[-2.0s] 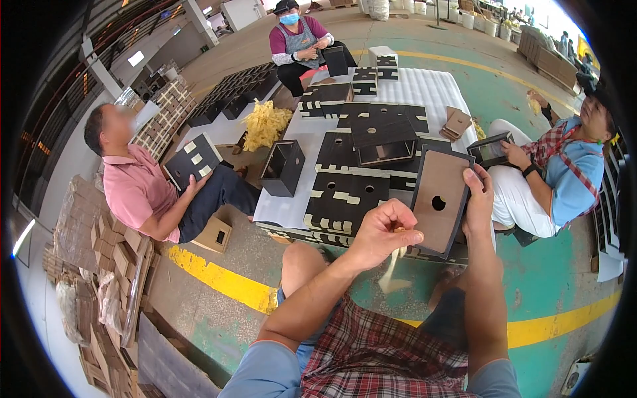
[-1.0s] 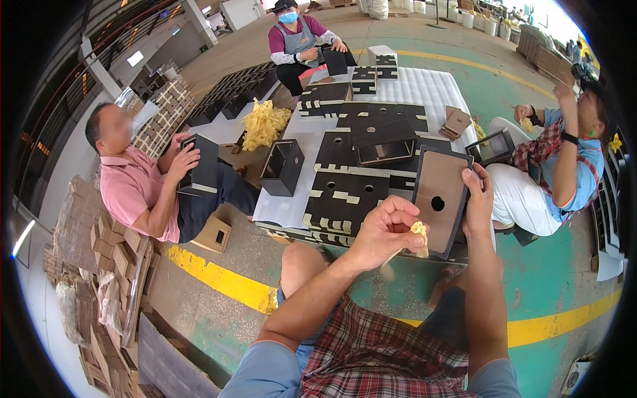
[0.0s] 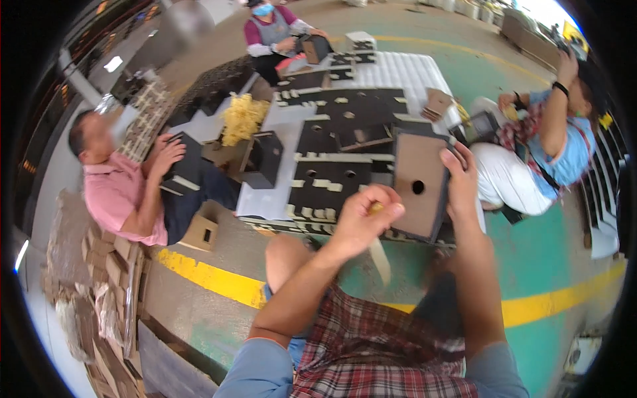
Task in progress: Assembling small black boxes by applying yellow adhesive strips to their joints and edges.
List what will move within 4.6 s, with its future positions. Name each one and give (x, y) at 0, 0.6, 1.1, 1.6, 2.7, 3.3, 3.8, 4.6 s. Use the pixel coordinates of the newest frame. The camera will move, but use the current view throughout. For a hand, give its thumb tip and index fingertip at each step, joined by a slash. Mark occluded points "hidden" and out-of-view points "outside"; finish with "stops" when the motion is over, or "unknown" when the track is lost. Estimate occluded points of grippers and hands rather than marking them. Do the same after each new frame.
black open-ended box: (422, 185) (415, 189) (417, 183) (430, 165) (427, 180) (386, 185) (377, 182) (380, 193)
brown panel with hole: (418, 186) (409, 192) (399, 192) (366, 188) (269, 325) hidden hidden hidden
brown panel with hole: hidden hidden hidden hidden hidden hidden (407, 175) (382, 191)
crumpled wad of yellow tape: (376, 211) (394, 211) hidden hidden hidden hidden hidden hidden
short yellow tape strip: hidden hidden hidden hidden hidden hidden (396, 177) (380, 189)
long yellow tape strip: hidden hidden hidden hidden hidden hidden (413, 175) (383, 192)
left hand: (399, 208)/(391, 209) (410, 215)/(399, 191) (415, 228)/(396, 206) (388, 217)/(367, 206) (246, 292)/(246, 286) (419, 224)/(402, 204) (334, 189)/(353, 173) (338, 187)/(343, 178)
right hand: (444, 151)/(454, 143) (425, 158)/(443, 142) (425, 156)/(440, 144) (460, 139)/(454, 136) (444, 145)/(442, 140) (404, 167)/(421, 154) (413, 164)/(385, 168) (414, 163)/(379, 170)

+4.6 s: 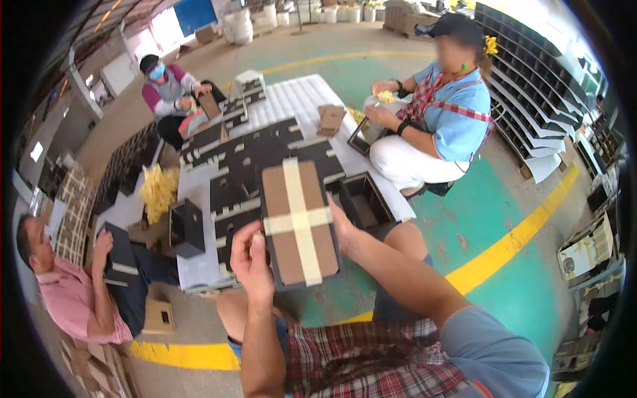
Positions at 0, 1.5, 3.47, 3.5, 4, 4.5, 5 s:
black open-ended box: (299, 224) (311, 228) (316, 221) (318, 219) (304, 216) (308, 200) (311, 194)
brown panel with hole: (300, 222) (313, 230) (318, 225) (321, 223) (303, 219) (300, 202) (301, 193)
crumpled wad of yellow tape: hidden (270, 261) (258, 245) (260, 245) (241, 259) (253, 262) (266, 266)
short yellow tape strip: (298, 220) (314, 236) (318, 233) (321, 230) (292, 229) (414, 281) (291, 249)
long yellow tape strip: (301, 222) (316, 228) (321, 221) (322, 219) (304, 216) (320, 200) (324, 193)
left hand: (256, 233)/(258, 224) (291, 253)/(262, 233) (269, 241)/(262, 230) (269, 235)/(265, 219) (255, 241)/(255, 240) (421, 321)/(426, 316) (289, 257)/(270, 239)
right hand: (323, 184)/(294, 201) (335, 176)/(306, 189) (340, 167)/(313, 181) (344, 166)/(315, 179) (339, 162)/(318, 180) (347, 161)/(322, 170) (354, 159)/(325, 170)

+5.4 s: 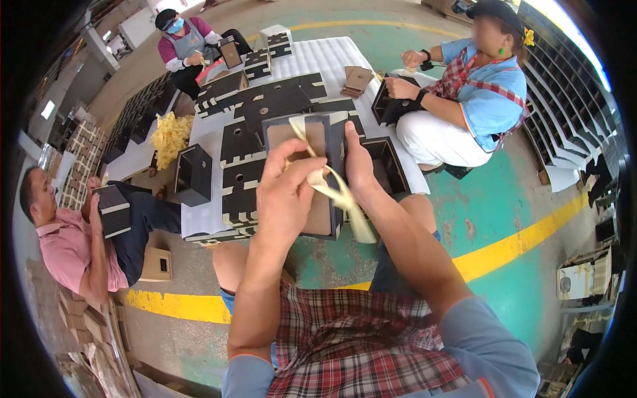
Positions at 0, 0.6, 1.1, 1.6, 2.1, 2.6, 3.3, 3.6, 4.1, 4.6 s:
black open-ended box: (309, 174) (311, 188) (343, 153) (324, 165) (324, 164) (318, 172) (330, 172) (334, 170) (327, 177) (330, 179)
brown panel with hole: (307, 177) (310, 202) (341, 153) (303, 174) (301, 172) (295, 190) (268, 216) (262, 221) (253, 227) hidden
crumpled wad of yellow tape: (317, 179) (182, 204) (233, 242) (242, 234) (252, 226) (262, 218) (250, 223) (246, 226) (240, 229) hidden
long yellow tape strip: (317, 159) (136, 209) (195, 253) hidden hidden hidden hidden hidden hidden hidden
left hand: (313, 169)/(317, 146) (149, 197)/(175, 176) (246, 230)/(227, 192) (242, 232)/(237, 215) (219, 233)/(224, 213) (302, 233)/(288, 209) (287, 231)/(278, 220) (258, 230)/(262, 231) (275, 235)/(252, 239) (276, 235)/(252, 240)
right hand: (349, 125)/(321, 136) (341, 130)/(323, 152) (385, 120)/(352, 122) (370, 124)/(336, 135) (367, 122)/(333, 134) (352, 129)/(322, 144) (358, 130)/(334, 151) (370, 131)/(343, 145) (363, 134)/(340, 152) (350, 138)/(335, 159)

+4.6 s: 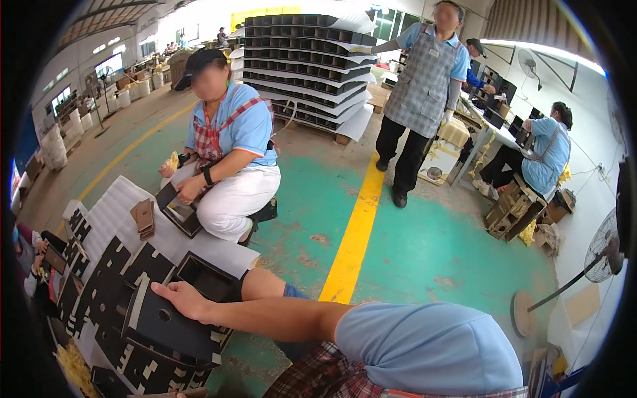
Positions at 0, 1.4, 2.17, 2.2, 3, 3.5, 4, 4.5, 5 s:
black open-ended box: (171, 323) (180, 316) (181, 309) (180, 310) (171, 320) (189, 319) (142, 325) (156, 307) (164, 291)
crumpled wad of yellow tape: hidden outside hidden hidden hidden (184, 357) (165, 353) (145, 349) (163, 360)
left hand: (180, 393)/outside (192, 393)/(179, 389) outside outside (112, 378)/(103, 363) (172, 332)/(178, 333) (115, 335)/(122, 325) (116, 331)/(132, 322) (170, 338)/(161, 329)
right hand: (153, 283)/(162, 305) (157, 277)/(162, 285) (160, 272)/(175, 279) (162, 271)/(178, 285) (161, 276)/(162, 297) (191, 276)/(186, 298) (129, 306)/(128, 304) (153, 281)/(157, 295) (162, 268)/(162, 280)

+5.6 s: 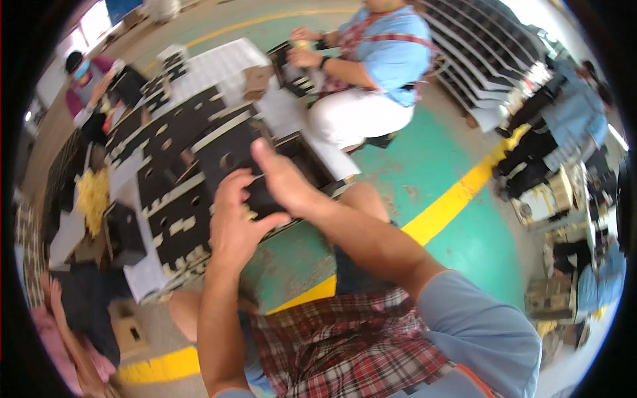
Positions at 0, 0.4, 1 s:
black open-ended box: (237, 164) (254, 171) (245, 162)
right hand: (259, 141)/(241, 169) (244, 154)/(236, 178) (260, 143)/(251, 158)

